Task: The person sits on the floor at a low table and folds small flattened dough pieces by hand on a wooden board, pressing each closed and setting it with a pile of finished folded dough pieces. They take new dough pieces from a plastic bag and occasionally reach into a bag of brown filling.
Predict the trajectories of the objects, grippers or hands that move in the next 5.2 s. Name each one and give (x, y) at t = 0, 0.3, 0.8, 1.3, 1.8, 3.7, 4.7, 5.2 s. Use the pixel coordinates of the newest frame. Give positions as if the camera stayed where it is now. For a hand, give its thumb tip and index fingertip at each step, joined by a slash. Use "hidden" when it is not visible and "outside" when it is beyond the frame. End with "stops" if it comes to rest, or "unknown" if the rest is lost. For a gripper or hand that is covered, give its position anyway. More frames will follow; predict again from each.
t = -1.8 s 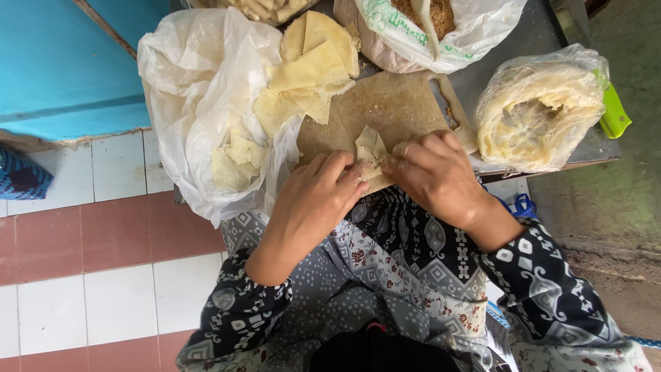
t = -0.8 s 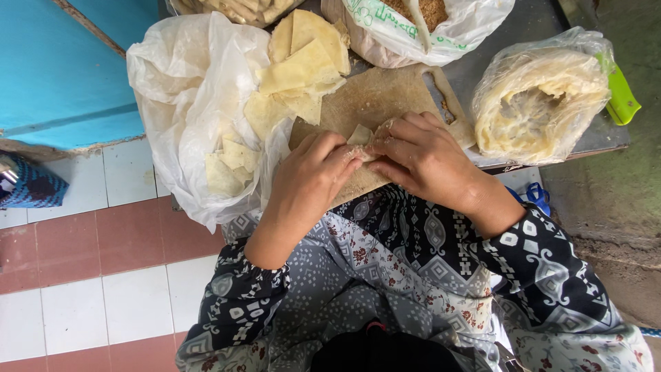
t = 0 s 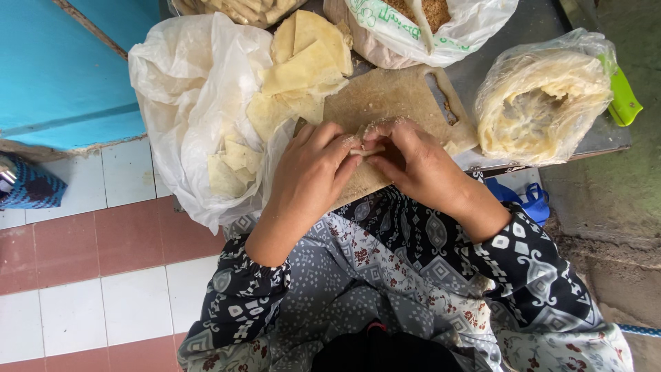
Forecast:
small thin dough wrapper: hidden hidden hidden hidden hidden hidden (356, 168) (354, 189)
left hand: (357, 159)/(350, 148) (355, 158)/(344, 147) (347, 172)/(346, 158) (356, 153)/(352, 127) (352, 170)/(356, 148) (152, 160)/(150, 173) (358, 156)/(343, 108) (357, 192)/(351, 135)
right hand: (373, 161)/(373, 134) (370, 153)/(370, 130) (368, 153)/(370, 126) (367, 151)/(371, 121) (389, 148)/(402, 119) (281, 25)/outside (370, 148)/(386, 50) (376, 179)/(384, 103)

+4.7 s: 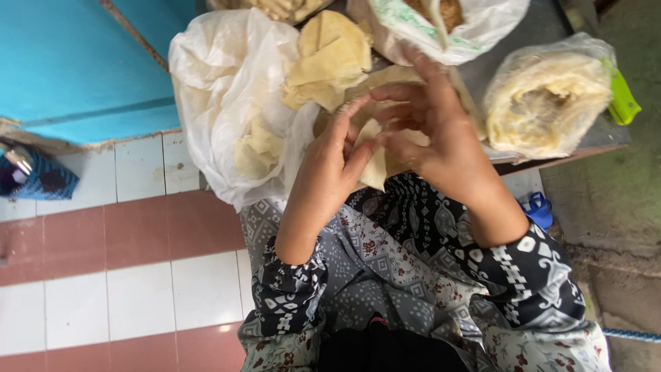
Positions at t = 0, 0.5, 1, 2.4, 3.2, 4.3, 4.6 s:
small thin dough wrapper: (372, 157) (368, 178) (359, 159) (367, 142) (371, 149) (375, 145) (377, 144)
white plastic spoon: (438, 21) (438, 21) (438, 21) (438, 21) (438, 21) (432, 5) (434, 2)
left hand: (373, 147)/(361, 102) (370, 181)/(367, 126) (358, 153)/(364, 144) (351, 145)/(339, 117) (352, 151)/(343, 149) (351, 154)/(345, 143) (353, 154)/(347, 143)
right hand: (386, 137)/(405, 46) (390, 169)/(399, 99) (389, 148)/(411, 80) (544, 115)/(525, 110) (405, 153)/(365, 124) (447, 54)/(445, 16) (475, 24)/(457, 7)

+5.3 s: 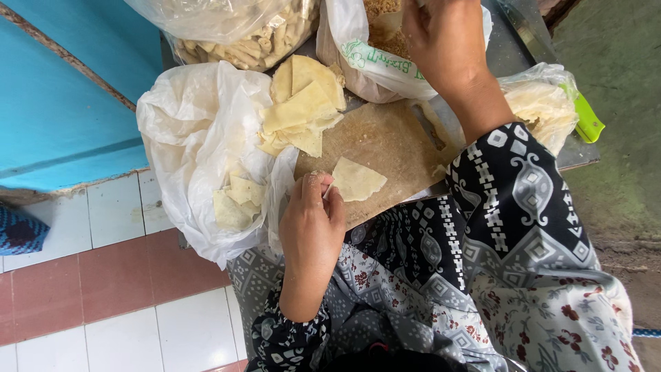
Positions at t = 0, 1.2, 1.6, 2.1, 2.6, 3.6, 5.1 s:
white plastic spoon: hidden (422, 51) (383, 169) (367, 191) (382, 147) (415, 55) (415, 55)
left hand: (334, 189)/(327, 183) (336, 188)/(328, 178) (335, 188)/(327, 173) (340, 190)/(332, 171) (349, 186)/(340, 161) (353, 190)/(346, 183) (350, 204)/(345, 184)
right hand: (411, 4)/(413, 15) (482, 31)/(467, 40) (433, 158)/(424, 157) (398, 215)/(398, 211) (438, 59)/(421, 32) (378, 173)/(382, 164) (372, 203)/(358, 186)

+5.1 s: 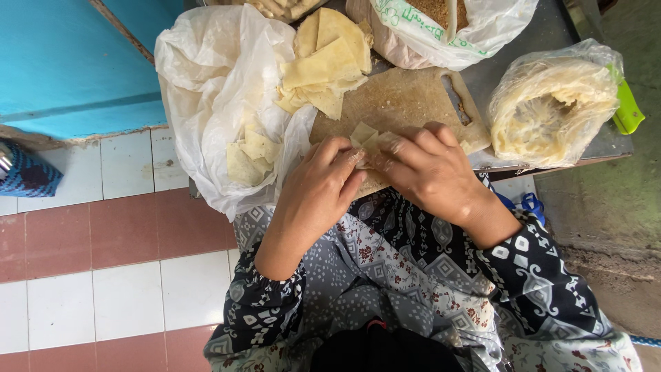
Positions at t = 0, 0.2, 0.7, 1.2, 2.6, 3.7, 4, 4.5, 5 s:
small thin dough wrapper: (369, 146) (367, 145) (367, 143) (365, 142) (363, 140) (353, 134) (348, 128) (355, 123) (353, 119)
left hand: (363, 174)/(360, 153) (365, 175)/(360, 155) (370, 157)/(360, 156) (360, 153)/(354, 148) (359, 161)/(355, 145) (353, 146)/(343, 103) (347, 141)/(341, 108) (353, 141)/(348, 112) (351, 148)/(341, 108)
right hand: (385, 177)/(373, 157) (384, 162)/(382, 149) (384, 169)/(386, 154) (379, 147)/(386, 135) (382, 145)/(384, 124) (362, 151)/(364, 116) (361, 141)/(361, 120) (366, 137)/(363, 105) (364, 143)/(364, 87)

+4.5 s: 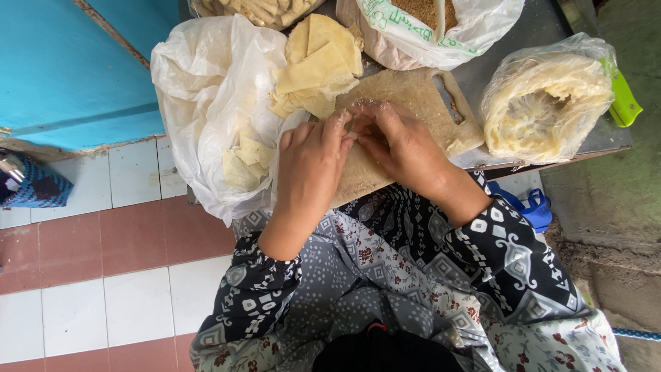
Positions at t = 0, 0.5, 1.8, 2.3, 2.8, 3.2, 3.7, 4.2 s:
small thin dough wrapper: hidden hidden hidden (326, 75) (338, 67) (318, 83) (325, 91) (312, 72)
left hand: (349, 144)/(343, 115) (348, 151)/(336, 111) (209, 118)/(176, 103) (265, 111)/(239, 89) (320, 79)/(319, 51) (314, 93)/(309, 79) (312, 98)/(308, 87) (271, 97)/(267, 78)
right hand: (361, 139)/(357, 108) (360, 146)/(356, 90) unknown

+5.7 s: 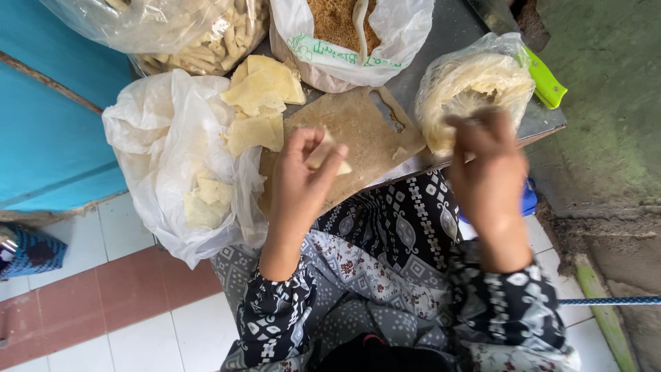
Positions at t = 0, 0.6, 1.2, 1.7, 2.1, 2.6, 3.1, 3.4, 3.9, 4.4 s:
left hand: (337, 148)/(330, 143) (317, 159)/(300, 124) (315, 170)/(294, 142) stops
right hand: (456, 137)/(444, 122) (496, 117)/(477, 115) (360, 157)/(327, 140) (372, 157)/(338, 140) (356, 161)/(340, 142) (414, 131)/(388, 124) (454, 165)/(429, 147) (451, 171)/(413, 154) (471, 158)/(443, 146) (459, 149)/(446, 142)

